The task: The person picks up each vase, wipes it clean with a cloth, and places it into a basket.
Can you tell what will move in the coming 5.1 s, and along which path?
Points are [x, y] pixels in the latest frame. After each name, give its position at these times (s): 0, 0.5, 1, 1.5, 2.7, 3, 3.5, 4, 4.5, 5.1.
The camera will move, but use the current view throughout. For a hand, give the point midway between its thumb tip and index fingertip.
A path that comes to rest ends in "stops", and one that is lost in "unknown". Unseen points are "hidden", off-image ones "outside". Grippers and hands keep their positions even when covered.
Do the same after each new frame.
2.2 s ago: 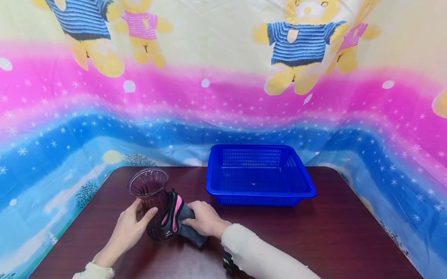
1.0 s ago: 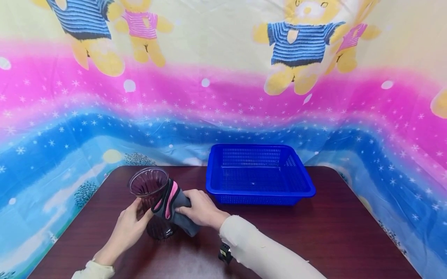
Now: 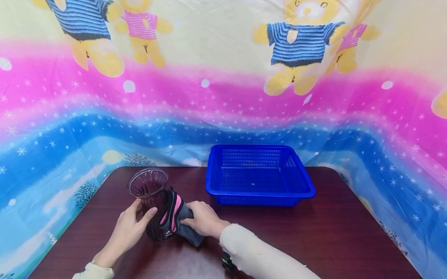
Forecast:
gray and pink cloth: [180, 219] [182, 222] [183, 222] [183, 222] [174, 210] [173, 208] [173, 210] [177, 215] [180, 220] [182, 222]
right hand: [182, 220] [184, 224] [185, 226] [184, 225] [178, 211] [177, 209] [177, 211] [181, 217] [184, 221] [184, 224]

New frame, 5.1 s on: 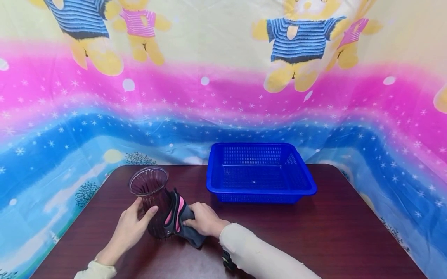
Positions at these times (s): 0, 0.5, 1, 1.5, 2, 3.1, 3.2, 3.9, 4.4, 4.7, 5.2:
gray and pink cloth: [183, 220] [183, 221] [182, 219] [182, 218] [179, 214] [173, 205] [173, 205] [177, 213] [181, 217] [182, 219] [182, 221]
right hand: [186, 222] [185, 223] [185, 221] [184, 219] [182, 216] [177, 206] [177, 206] [180, 214] [184, 218] [185, 221] [186, 223]

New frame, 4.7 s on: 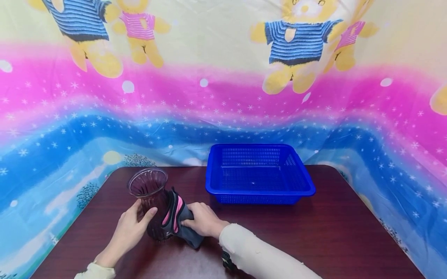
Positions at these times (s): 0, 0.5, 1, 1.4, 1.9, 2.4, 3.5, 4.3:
gray and pink cloth: [181, 220] [181, 222] [182, 221] [182, 221] [181, 222] [182, 222] [181, 221] [174, 212]
right hand: [184, 222] [185, 224] [185, 224] [185, 224] [185, 224] [185, 224] [184, 224] [177, 212]

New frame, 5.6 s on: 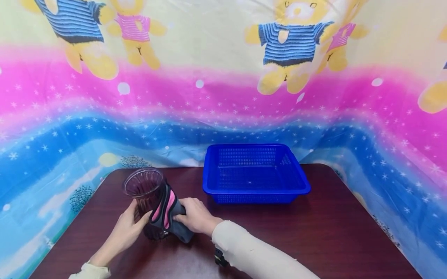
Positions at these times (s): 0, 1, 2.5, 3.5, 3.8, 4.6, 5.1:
gray and pink cloth: [172, 214] [176, 222] [167, 210] [166, 208] [168, 211] [174, 220] [174, 220]
right hand: [175, 216] [181, 225] [171, 210] [170, 210] [171, 214] [178, 223] [178, 221]

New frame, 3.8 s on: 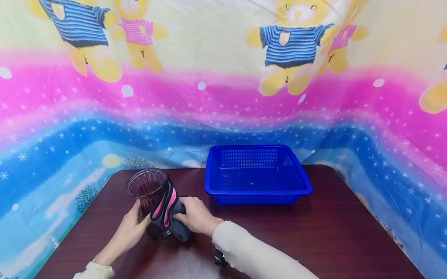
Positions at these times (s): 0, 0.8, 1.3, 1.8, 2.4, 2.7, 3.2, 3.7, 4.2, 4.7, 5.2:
gray and pink cloth: [171, 212] [177, 220] [177, 220] [173, 215] [168, 207] [166, 205] [165, 203] [168, 205] [172, 213] [176, 218] [178, 218]
right hand: [174, 214] [180, 223] [180, 221] [177, 215] [172, 209] [170, 206] [169, 205] [171, 208] [176, 215] [181, 221] [182, 222]

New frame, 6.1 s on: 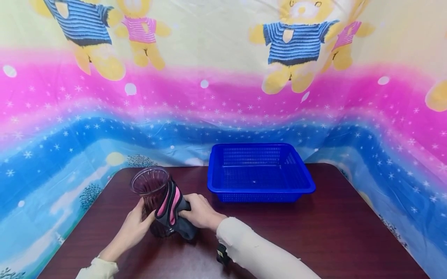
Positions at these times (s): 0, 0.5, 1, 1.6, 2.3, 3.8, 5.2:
gray and pink cloth: [175, 211] [172, 203] [168, 199] [169, 200] [175, 209] [179, 216] [169, 198]
right hand: [180, 213] [175, 205] [172, 200] [173, 202] [179, 211] [184, 218] [174, 201]

